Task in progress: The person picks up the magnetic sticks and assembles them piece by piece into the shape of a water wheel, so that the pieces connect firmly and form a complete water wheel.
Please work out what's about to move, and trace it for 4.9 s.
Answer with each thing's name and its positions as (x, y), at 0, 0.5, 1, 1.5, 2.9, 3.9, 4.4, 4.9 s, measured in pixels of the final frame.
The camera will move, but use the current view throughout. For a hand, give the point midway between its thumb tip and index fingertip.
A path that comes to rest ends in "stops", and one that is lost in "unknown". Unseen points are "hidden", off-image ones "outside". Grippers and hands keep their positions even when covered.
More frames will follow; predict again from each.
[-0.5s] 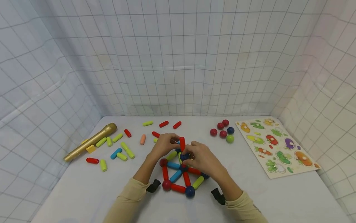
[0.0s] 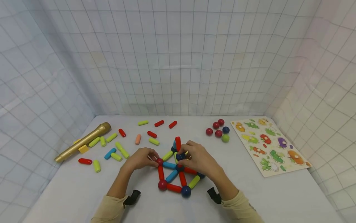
green magnetic ball: (225, 138) (224, 138) (224, 138) (182, 127) (176, 137) stops
lime green magnetic stick: (154, 141) (154, 141) (154, 141) (154, 141) (154, 141) (156, 142) (164, 144) (170, 151)
left hand: (153, 162) (154, 162) (155, 162) (154, 162) (155, 162) (150, 143) (159, 141) (162, 150)
right hand: (173, 160) (208, 132) (216, 136) (177, 127) (172, 136) (173, 160) stops

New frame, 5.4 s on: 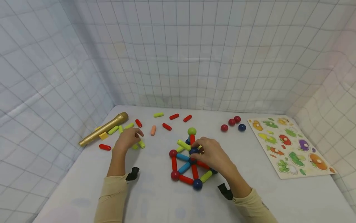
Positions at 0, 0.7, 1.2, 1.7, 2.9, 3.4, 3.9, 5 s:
red magnetic stick: (167, 126) (169, 128) (173, 145) (175, 148) stops
red magnetic ball: hidden hidden hidden hidden (216, 145) (217, 144) (175, 140) (168, 149)
left hand: (138, 138) (164, 128) (169, 145) (170, 150) (168, 153) stops
right hand: (186, 153) (186, 153) (185, 153) (186, 154) (208, 142) (210, 143) (174, 135) (168, 142)

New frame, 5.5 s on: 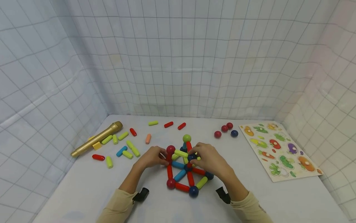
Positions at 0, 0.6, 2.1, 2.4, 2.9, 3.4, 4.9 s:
red magnetic stick: (170, 157) (169, 154) (178, 141) stops
peach magnetic stick: (148, 139) (148, 139) (171, 147) (178, 152) stops
lime green magnetic stick: (136, 152) (136, 152) (136, 152) (136, 152) (137, 152) (137, 152) (167, 166)
left hand: (163, 161) (163, 159) (164, 146) (171, 153) (157, 151) (131, 152) (162, 169)

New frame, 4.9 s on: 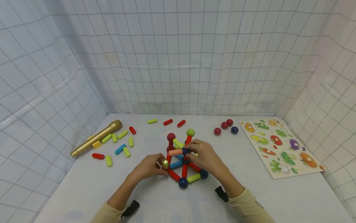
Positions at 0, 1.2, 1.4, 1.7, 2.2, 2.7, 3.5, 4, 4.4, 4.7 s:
lime green magnetic stick: (166, 164) (162, 155) (162, 156) (162, 156) (161, 156) (161, 157) (162, 157) (163, 157) (165, 149) (166, 144)
red magnetic ball: (217, 131) (216, 130) (217, 131) (203, 118) (157, 145) (156, 151) (164, 144) stops
left hand: (161, 168) (160, 160) (160, 161) (160, 160) (160, 160) (160, 159) (161, 159) (160, 159) (159, 150) (138, 142)
right hand: (179, 153) (211, 131) (211, 129) (196, 120) (155, 148) (153, 153) (185, 147) (200, 157) (198, 164) (197, 166)

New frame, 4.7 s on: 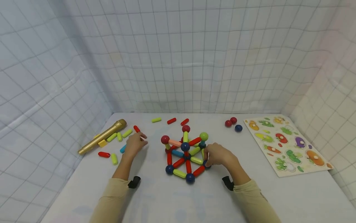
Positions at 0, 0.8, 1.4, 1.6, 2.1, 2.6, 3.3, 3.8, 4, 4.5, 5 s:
lime green magnetic stick: (140, 143) (157, 153) (178, 152) (176, 149) stops
lime green magnetic stick: (131, 150) (131, 150) (131, 150) (131, 150) (133, 152) (150, 148) (164, 155) (165, 156) (165, 156) (165, 156) hidden
dark blue magnetic ball: (239, 128) (239, 128) (239, 128) (239, 128) (239, 128) (239, 128) (239, 128) (236, 127) (235, 126) (203, 126) (158, 153)
left hand: (143, 140) (153, 150) (173, 153) (173, 149) (129, 147) (145, 150) (161, 159) stops
right hand: (200, 164) (199, 167) (198, 168) (197, 168) (194, 167) stops

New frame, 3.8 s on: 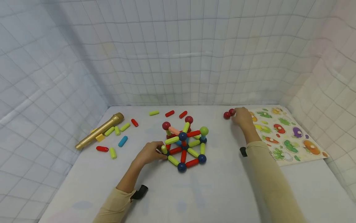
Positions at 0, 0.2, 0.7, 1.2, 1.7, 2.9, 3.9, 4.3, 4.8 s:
lime green magnetic stick: (164, 149) (164, 150) (164, 150) hidden hidden (164, 153) (172, 161) stops
dark blue magnetic ball: (235, 119) (234, 119) (204, 119) (158, 147) (157, 149) (171, 153) stops
left hand: (161, 154) (161, 154) (160, 154) (160, 152) (160, 152) (160, 154) (128, 150) (107, 151) (104, 152)

